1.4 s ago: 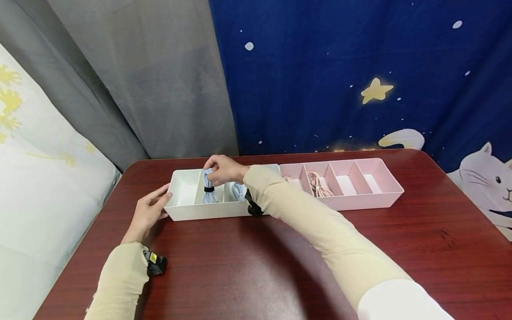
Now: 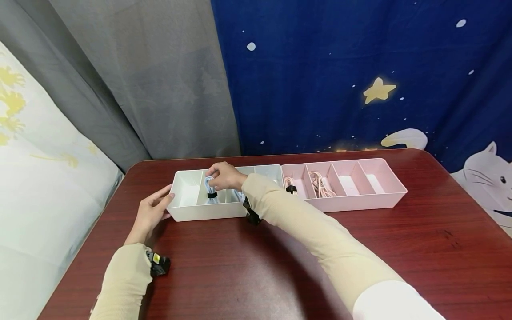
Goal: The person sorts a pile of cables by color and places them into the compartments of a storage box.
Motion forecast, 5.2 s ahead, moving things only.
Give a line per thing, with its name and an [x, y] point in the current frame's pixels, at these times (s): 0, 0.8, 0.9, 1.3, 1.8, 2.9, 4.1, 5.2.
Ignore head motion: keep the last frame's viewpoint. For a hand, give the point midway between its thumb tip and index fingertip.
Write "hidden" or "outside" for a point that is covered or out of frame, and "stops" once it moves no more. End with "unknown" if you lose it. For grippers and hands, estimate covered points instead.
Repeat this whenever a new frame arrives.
right hand: [202, 181] [203, 180] [203, 180] [205, 177] [210, 173] [222, 193] [280, 215] [336, 203]

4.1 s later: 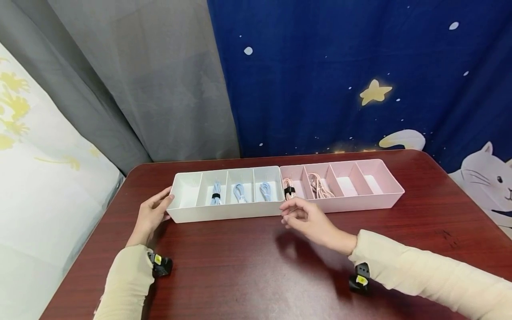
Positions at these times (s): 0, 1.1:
right hand: [278, 216] [333, 204]

